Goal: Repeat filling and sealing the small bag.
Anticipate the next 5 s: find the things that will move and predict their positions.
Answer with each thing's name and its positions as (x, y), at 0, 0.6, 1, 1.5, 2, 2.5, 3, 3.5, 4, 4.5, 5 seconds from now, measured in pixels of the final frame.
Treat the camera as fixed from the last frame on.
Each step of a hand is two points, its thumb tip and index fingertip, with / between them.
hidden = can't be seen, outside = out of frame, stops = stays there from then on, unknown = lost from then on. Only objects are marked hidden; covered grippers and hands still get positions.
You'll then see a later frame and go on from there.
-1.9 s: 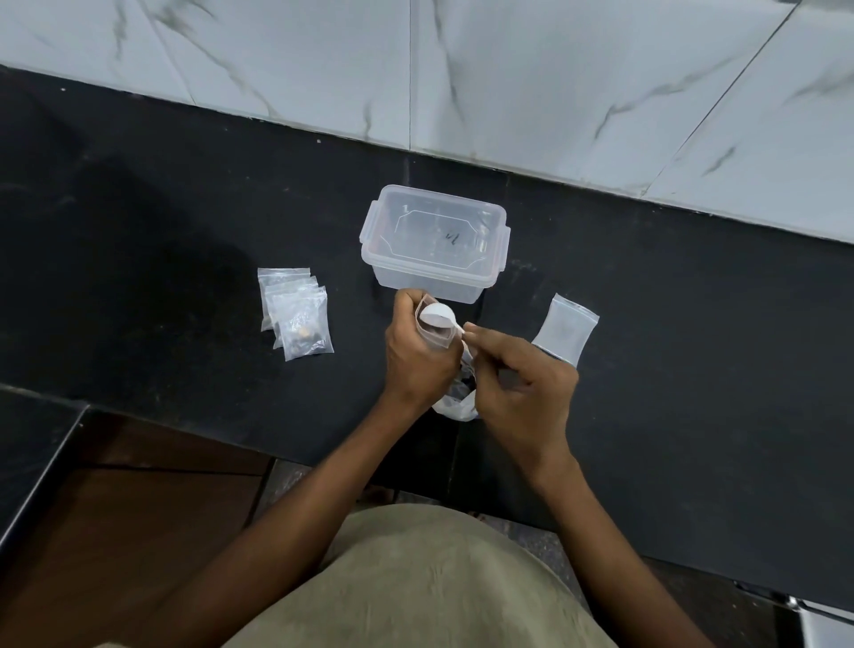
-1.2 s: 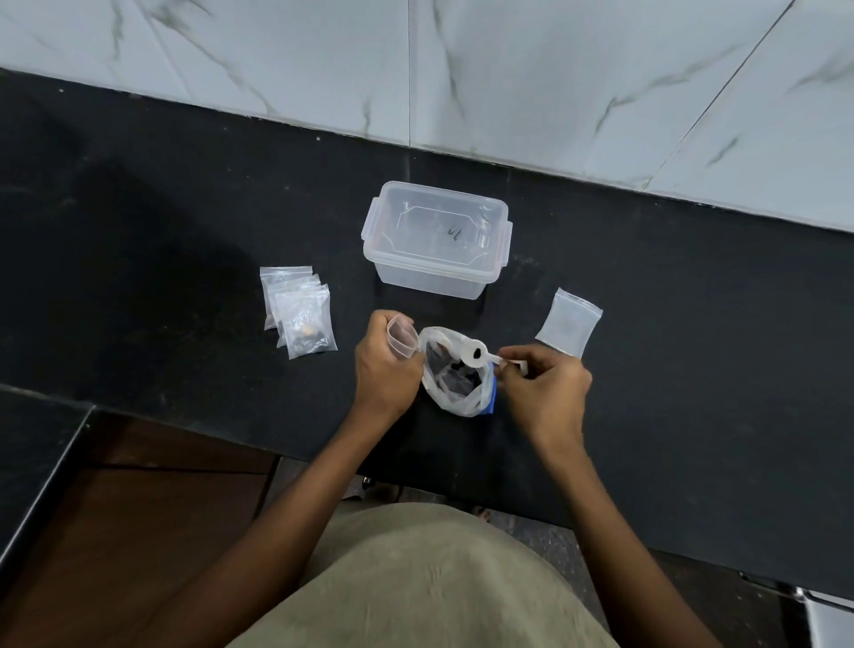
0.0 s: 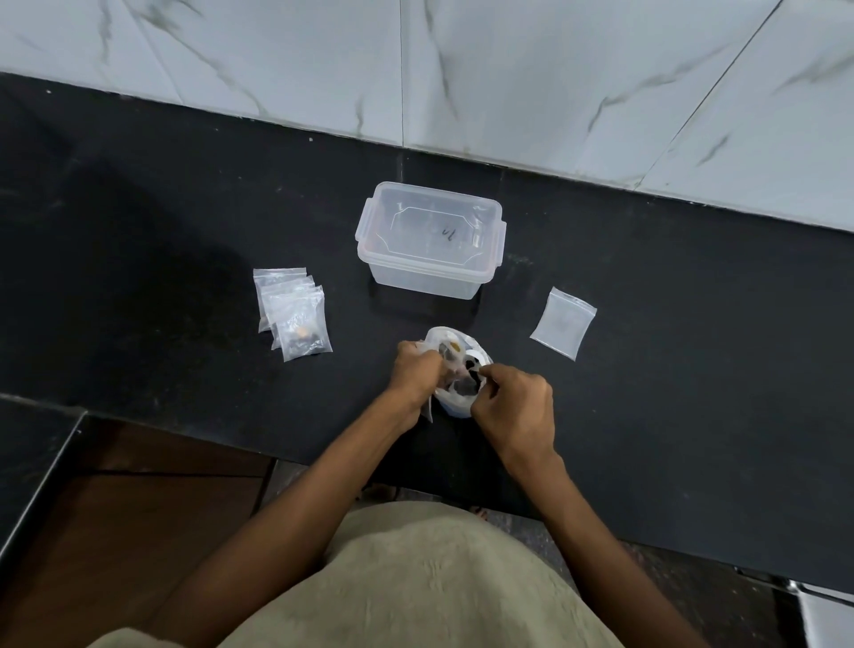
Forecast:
white plastic measuring spoon: (476, 366) (480, 369) (481, 360) (440, 334) (440, 332) (455, 322) (477, 376) (468, 371) hidden hidden hidden
small clear zip bag: (426, 363) (422, 353) (419, 351) (431, 344) (430, 326) (436, 329) (407, 328) (436, 342) (444, 355) (444, 354) (442, 366)
left hand: (439, 365)/(442, 355) (443, 352)/(420, 344) (434, 367)/(409, 343) (462, 343)/(427, 325) (455, 340)/(435, 318) (454, 339)/(441, 317) (437, 337)/(407, 311) (433, 306)/(419, 322) (440, 325)/(430, 323) (448, 326)/(442, 326) (443, 337)/(449, 338)
right hand: (496, 390)/(484, 388) (504, 385)/(498, 373) (510, 379)/(503, 366) (473, 354)/(460, 338) (475, 360)/(463, 349) (489, 352)/(482, 341) (499, 383)/(488, 375) (477, 365)/(484, 356) (469, 335)/(467, 319) (462, 340)/(467, 335) (455, 346)/(458, 346)

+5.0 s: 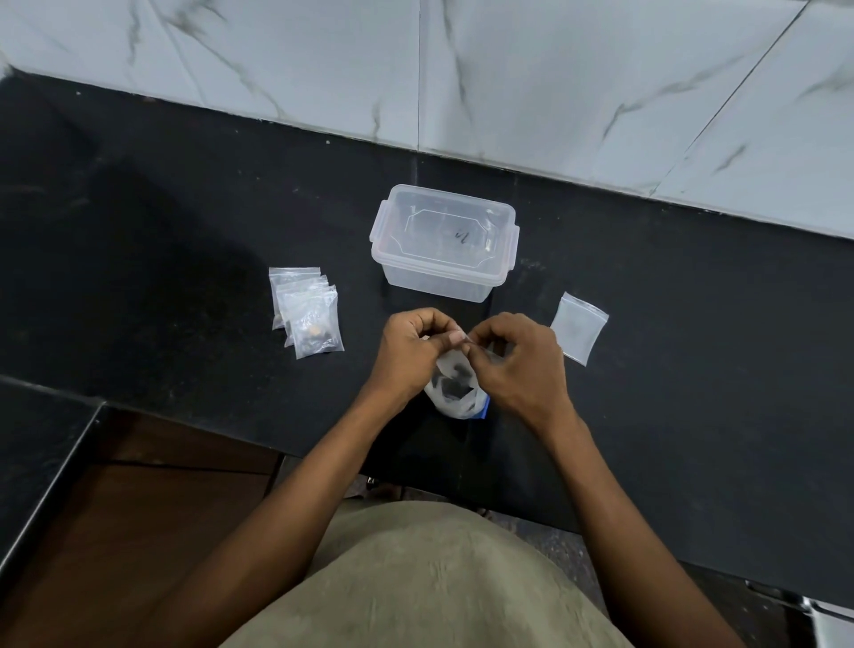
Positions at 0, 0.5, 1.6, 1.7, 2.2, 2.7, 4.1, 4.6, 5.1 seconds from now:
small clear zip bag: (454, 366) (451, 363) (369, 361) (346, 356) (317, 347) stops
small clear zip bag: (578, 327) (578, 327) (578, 327) (578, 327) (578, 327) (578, 327) (500, 348) (482, 356) (420, 357)
left hand: (455, 338)/(461, 340) (437, 338)/(444, 340) (334, 338)/(340, 342) (312, 343)/(319, 345) (300, 359)/(301, 347) (392, 335)/(400, 326) (502, 334)/(500, 332) (487, 362)/(486, 363) (446, 398)/(463, 351)
right hand: (466, 347)/(470, 347) (460, 350)/(469, 353) (391, 338)/(394, 346) (371, 338)/(372, 343) (337, 316)/(336, 318) (444, 317)/(436, 304) (517, 376)/(529, 346) (505, 368)/(503, 357) (439, 375)/(407, 353)

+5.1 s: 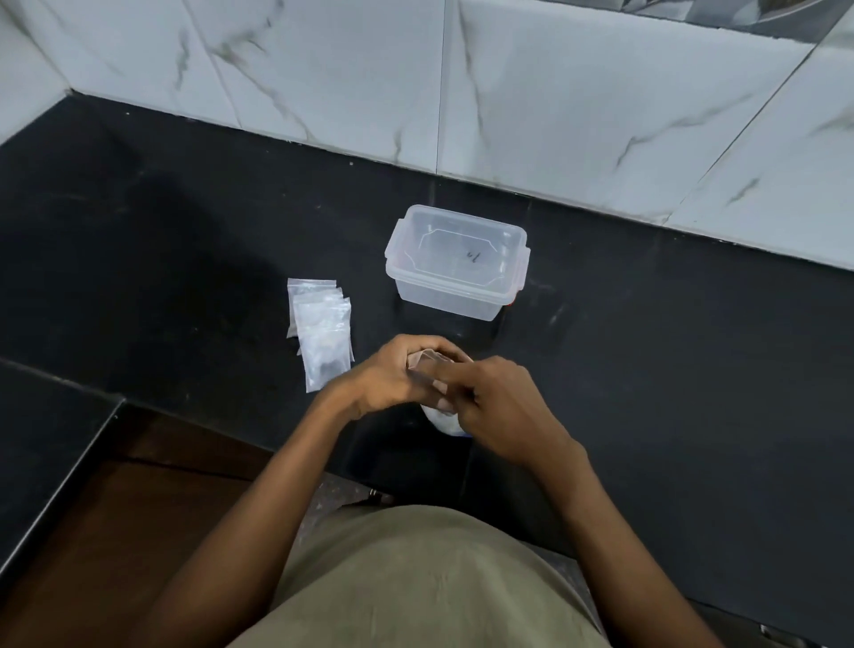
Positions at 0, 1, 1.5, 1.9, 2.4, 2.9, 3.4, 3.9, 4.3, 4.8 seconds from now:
white plastic measuring spoon: (521, 424) (521, 424) (521, 424) (521, 424) (521, 424) (521, 424) (521, 424) (521, 424) (521, 424) (527, 400)
small clear zip bag: (427, 370) (427, 337) (434, 339) (429, 333) (435, 333) (434, 334) (427, 334) (427, 342) (420, 345) (453, 348)
open plastic supply bag with blue trim: (446, 408) (455, 391) (456, 394) (454, 391) (454, 391) (455, 392) (455, 390) (459, 391) (487, 374) (492, 377)
left hand: (451, 411)/(470, 366) (449, 360)/(432, 334) (452, 364)/(441, 339) (435, 358)/(440, 335) (447, 359)/(451, 344) (449, 366)/(450, 343) (449, 352)/(452, 343) (447, 357)/(446, 357) (434, 354)/(447, 348) (485, 369)/(455, 366)
right hand: (445, 389)/(415, 366) (466, 372)/(459, 362) (464, 373)/(458, 368) (471, 388)/(462, 373) (461, 363)/(452, 354) (460, 381)/(458, 370) (465, 376)/(451, 363) (467, 380)/(456, 369) (508, 385)/(501, 366) (528, 402)/(549, 388)

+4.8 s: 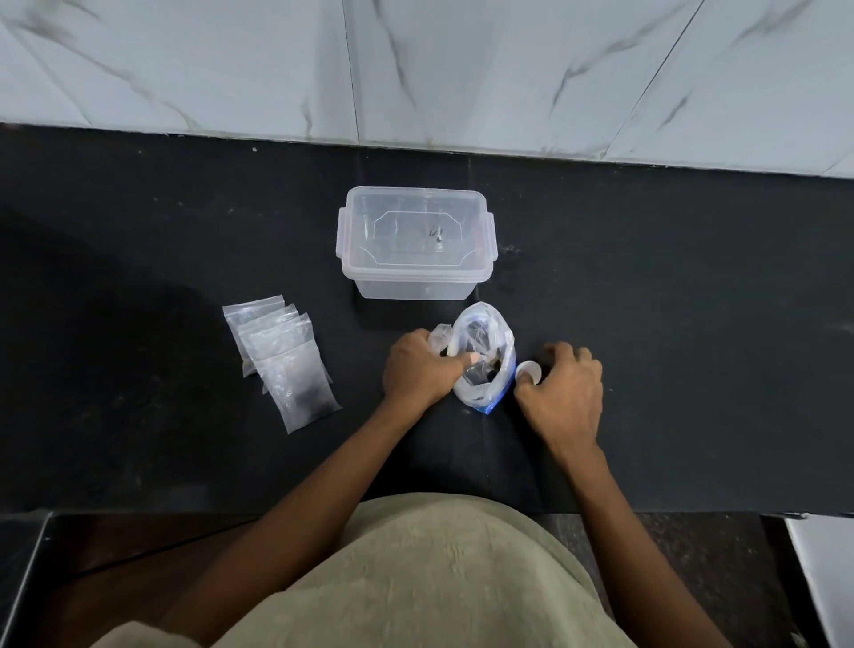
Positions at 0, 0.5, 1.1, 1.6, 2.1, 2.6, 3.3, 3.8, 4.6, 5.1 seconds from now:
white plastic measuring spoon: (531, 375) (521, 386) (491, 368) (489, 355) (485, 349) (492, 356) (484, 353) (492, 358) stops
small clear zip bag: (440, 341) (440, 336) (437, 336) (434, 342) (438, 329) (424, 344) (430, 336) (419, 341) (431, 331) (428, 327)
left hand: (479, 354)/(444, 357) (460, 353)/(451, 339) (465, 344)/(450, 338) (449, 345)/(432, 347) (471, 344)/(452, 329) (444, 348)/(440, 356) (466, 349)/(448, 335) (454, 348)/(458, 335) (458, 340)/(457, 332) (467, 356)/(448, 330)
right hand: (529, 376)/(544, 356) (526, 391)/(535, 383) (498, 373)/(494, 367) (504, 369)/(497, 349) (498, 362)/(486, 358) (498, 367)/(489, 356) (495, 360)/(491, 358) (502, 368)/(501, 366) (499, 365)/(495, 360) (507, 370)/(497, 355)

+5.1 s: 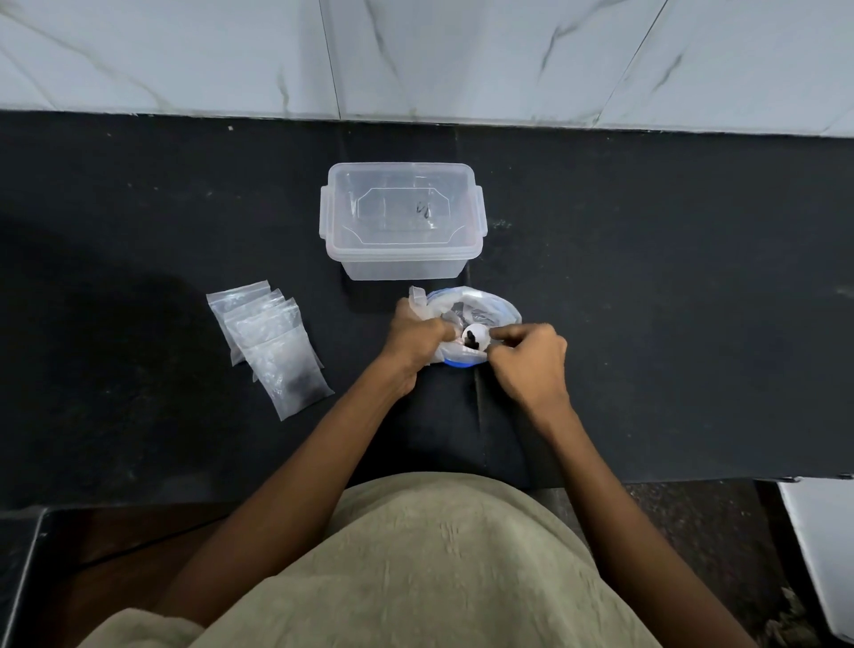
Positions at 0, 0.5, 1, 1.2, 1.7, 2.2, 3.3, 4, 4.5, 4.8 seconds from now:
white plastic measuring spoon: (483, 338) (486, 332) (489, 332) (484, 336) (487, 336) (479, 337) (460, 340) (493, 336) (505, 333) (501, 301)
small clear zip bag: (419, 307) (420, 309) (419, 306) (423, 302) (419, 302) (419, 304) (386, 301) (406, 298) (422, 304) (453, 323)
left hand: (459, 335)/(440, 309) (442, 333)/(424, 306) (438, 330)/(420, 309) (446, 329)/(433, 310) (456, 335)/(453, 317) (448, 331)/(435, 314) (418, 323)/(433, 317) (435, 315)/(409, 303) (442, 315)/(414, 294) (453, 338)/(440, 307)
right hand: (501, 348)/(490, 333) (505, 343)/(489, 338) (507, 336)/(493, 328) (502, 341)/(486, 333) (504, 346)/(489, 339) (499, 347)/(487, 340) (479, 351)/(463, 342) (515, 350)/(503, 340) (530, 341)/(516, 332) (521, 306)/(515, 299)

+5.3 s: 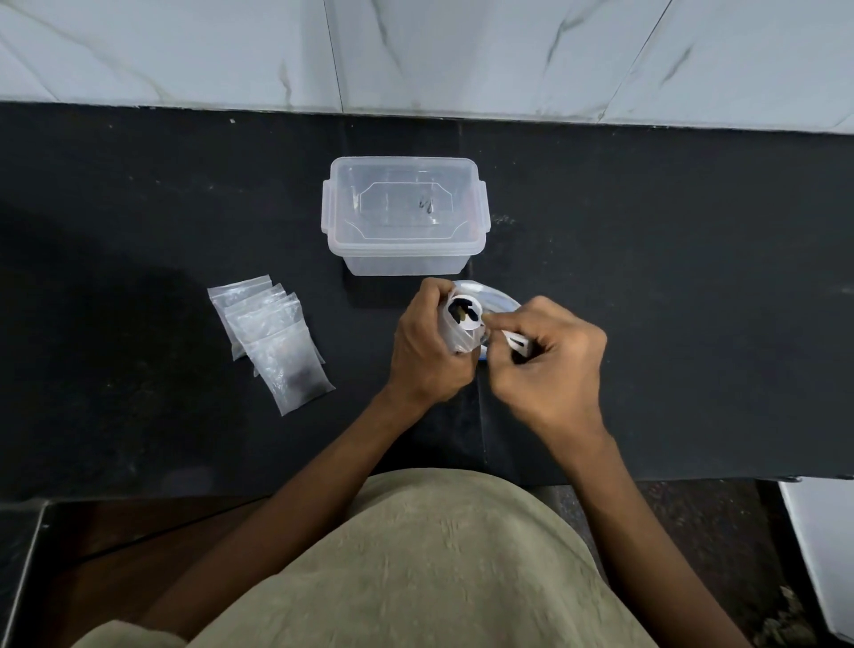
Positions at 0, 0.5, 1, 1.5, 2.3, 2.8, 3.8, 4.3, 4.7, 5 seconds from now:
white plastic measuring spoon: (482, 323) (473, 312) (494, 310) (512, 323) (502, 345) stops
small clear zip bag: (458, 330) (456, 316) (456, 316) (423, 316) (444, 352) (443, 364) (389, 408) (365, 407) (347, 419) (320, 408)
left hand: (483, 329)/(454, 303) (490, 323)/(455, 297) (483, 328)/(456, 298) (444, 324)/(421, 296) (470, 318)/(444, 314) (439, 350)/(435, 344) (382, 373)/(382, 377) (335, 373)/(338, 380) (313, 393)/(317, 400) (282, 390)/(288, 396)
right hand: (503, 327)/(489, 314) (521, 331)/(496, 326) (512, 320)/(518, 316) (523, 332)/(519, 324) (470, 344)/(478, 320) (471, 339)/(466, 338) (394, 377)/(398, 376) (387, 375)/(392, 379) (367, 386)/(374, 391) (346, 373)/(342, 376)

